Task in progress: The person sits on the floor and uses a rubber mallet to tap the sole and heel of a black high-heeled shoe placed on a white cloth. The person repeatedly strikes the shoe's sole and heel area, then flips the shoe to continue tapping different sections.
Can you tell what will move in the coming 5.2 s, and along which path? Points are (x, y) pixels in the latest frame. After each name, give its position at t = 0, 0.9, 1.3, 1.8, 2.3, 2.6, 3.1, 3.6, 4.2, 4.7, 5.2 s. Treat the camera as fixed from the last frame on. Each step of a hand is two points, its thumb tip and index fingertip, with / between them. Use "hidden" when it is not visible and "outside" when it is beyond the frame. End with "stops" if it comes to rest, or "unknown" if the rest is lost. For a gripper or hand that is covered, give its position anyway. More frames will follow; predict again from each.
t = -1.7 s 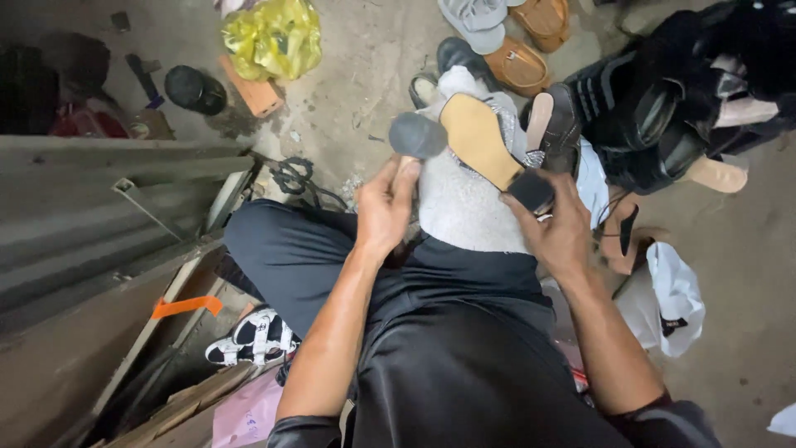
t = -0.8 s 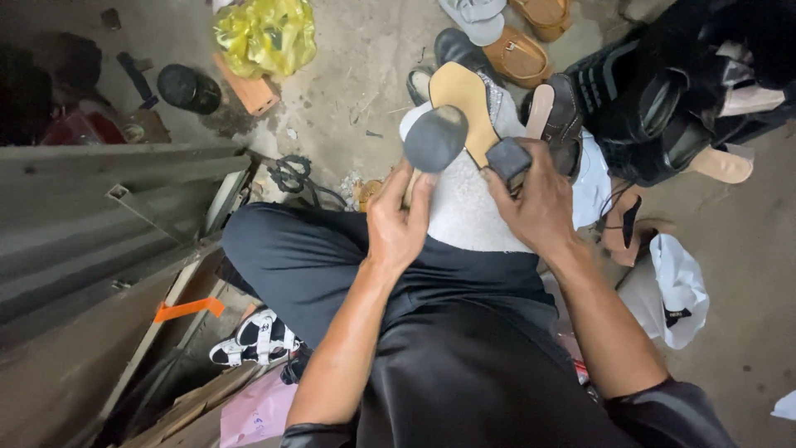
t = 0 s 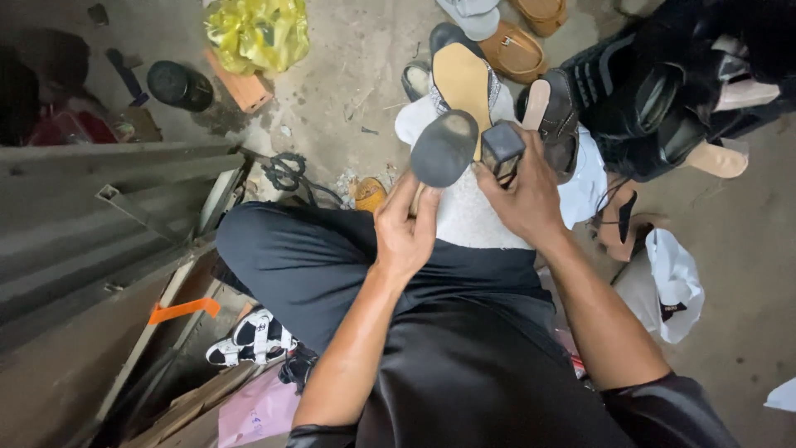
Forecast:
rubber mallet with wooden handle: (443, 152) (452, 161) (447, 169) (445, 169) (443, 163) (444, 163) (446, 160) (443, 168) (435, 167) (393, 134) (391, 109)
black heeled sandal with sparkly strap: (475, 106) (479, 109) (479, 111) (477, 115) (475, 110) (473, 110) (475, 110) (471, 141) (475, 156) (483, 170) (486, 173)
left hand: (433, 190)/(426, 166) (441, 189)/(437, 166) (432, 196)/(430, 171) (434, 199)/(425, 172) (436, 193)/(429, 171) (438, 194)/(429, 170) (437, 192)/(429, 169) (428, 196)/(421, 169) (429, 196)/(425, 171) (390, 169)/(406, 183) (392, 144)/(402, 151)
right hand: (477, 162)/(501, 126) (498, 150)/(496, 118) (495, 148)/(491, 119) (486, 151)/(490, 131) (488, 137)/(487, 131) (490, 135)/(487, 124) (496, 135)/(490, 116) (490, 172)/(486, 141) (492, 185)/(486, 148) (511, 211)/(504, 168) (509, 208)/(499, 169)

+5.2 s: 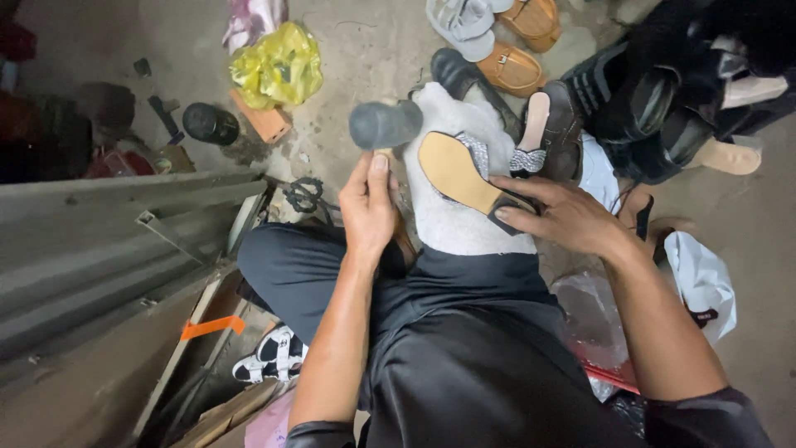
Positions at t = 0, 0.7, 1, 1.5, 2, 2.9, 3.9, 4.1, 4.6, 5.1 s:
rubber mallet with wooden handle: (384, 128) (410, 135) (427, 160) (440, 176) (428, 170) (435, 171) (424, 165) (426, 172) (434, 175) (445, 152)
black heeled sandal with sparkly strap: (475, 182) (464, 174) (459, 167) (453, 157) (460, 159) (456, 163) (445, 163) (445, 160) (443, 163) (457, 136)
left hand: (386, 159)/(398, 166) (404, 164)/(408, 154) (416, 187)/(410, 170) (427, 205)/(418, 180) (422, 199)/(415, 174) (429, 199)/(423, 179) (419, 195)/(415, 176) (426, 199)/(419, 183) (425, 206)/(421, 185) (431, 185)/(423, 162)
right hand: (496, 212)/(489, 177) (486, 188)/(477, 161) (477, 173)/(472, 152) (476, 171)/(474, 149) (485, 175)/(493, 167) (472, 191)/(480, 151) (467, 190)/(465, 157) (474, 193)/(475, 162) (475, 200)/(475, 154) (493, 182)/(497, 146)

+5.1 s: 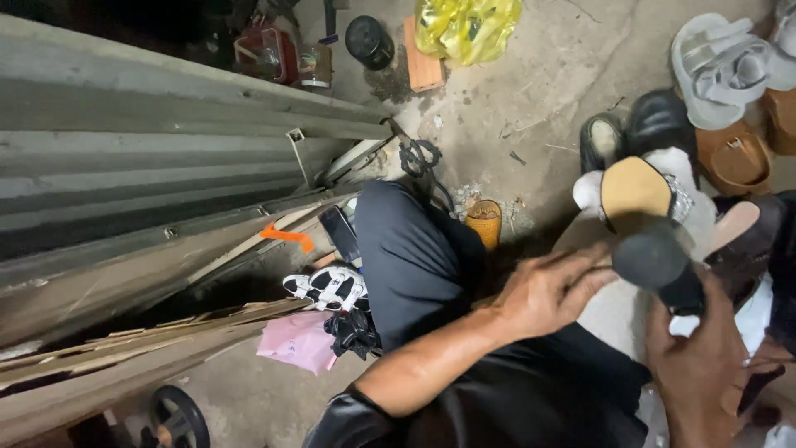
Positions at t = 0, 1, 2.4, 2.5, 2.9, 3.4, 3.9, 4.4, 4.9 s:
rubber mallet with wooden handle: (647, 259) (639, 197) (626, 210) (629, 209) (644, 213) (636, 223) (640, 213) (580, 205) (620, 225)
black heeled sandal with sparkly strap: (652, 229) (668, 238) (669, 261) (671, 258) (670, 255) (673, 273) (669, 289) (699, 310) (689, 289)
left hand: (608, 282)/(609, 249) (608, 223)/(620, 208) (598, 234)/(607, 220) (596, 234)/(605, 217) (606, 239)/(615, 226) (611, 240)/(619, 231) (618, 234)/(621, 221) (559, 232)/(569, 247) (602, 251)/(601, 225)
right hand: (662, 301)/(695, 270) (641, 200)/(643, 196) (651, 298)/(654, 300) (652, 301)/(669, 289) (659, 312)/(695, 282) (677, 339)/(718, 308) (674, 353)/(710, 325) (718, 349)/(735, 320) (757, 358)/(712, 306)

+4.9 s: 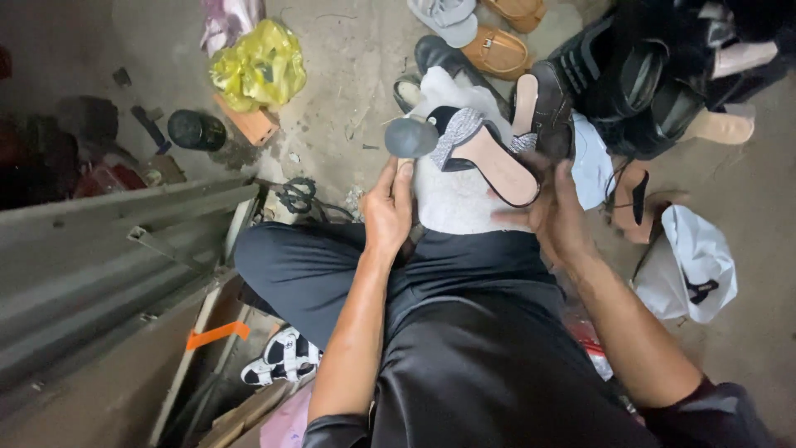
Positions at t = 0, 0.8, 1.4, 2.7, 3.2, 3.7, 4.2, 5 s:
rubber mallet with wooden handle: (409, 141) (398, 139) (421, 121) (426, 131) (440, 145) (408, 124) (440, 163) (424, 149)
black heeled sandal with sparkly strap: (485, 154) (491, 162) (486, 157) (441, 155) (431, 154) (417, 146) (415, 132) (465, 125)
left hand: (409, 167)/(403, 150) (394, 171)/(394, 160) (415, 148)/(405, 132) (409, 153)/(419, 154) (418, 168)/(428, 181) (406, 160)/(411, 161) (430, 199)/(425, 191) (428, 185)/(421, 165)
right hand: (543, 169)/(513, 156) (513, 198)/(525, 169) (507, 192)/(517, 156) (464, 184)/(470, 150) (460, 182)/(455, 141) (440, 168)/(427, 122) (440, 164)/(430, 128) (470, 167)/(494, 137)

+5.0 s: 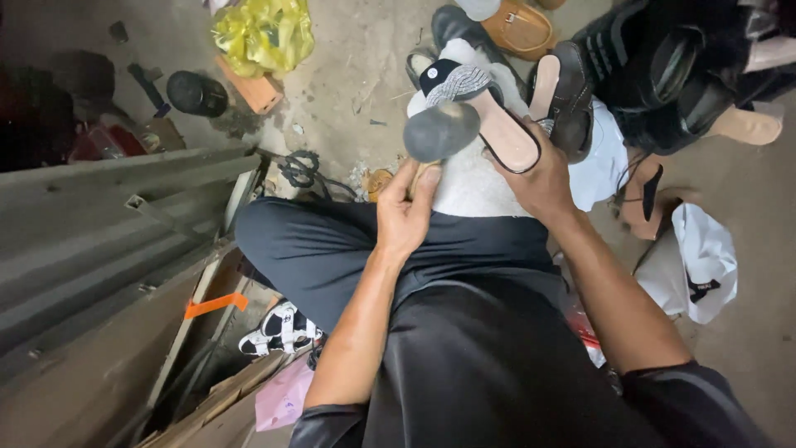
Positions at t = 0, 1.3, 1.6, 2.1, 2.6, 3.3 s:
black heeled sandal with sparkly strap: (483, 112) (500, 132) (507, 137) (536, 159) (531, 143) (537, 145)
left hand: (440, 172)/(435, 151) (437, 178)/(432, 163) (419, 173)/(415, 153) (430, 171)/(421, 148) (433, 169)/(422, 145) (448, 165)/(433, 140)
right hand: (485, 157)/(512, 126) (508, 177)/(531, 152) (516, 185)/(534, 154) (557, 200)/(568, 164) (557, 183)/(556, 146) (554, 176)/(591, 134)

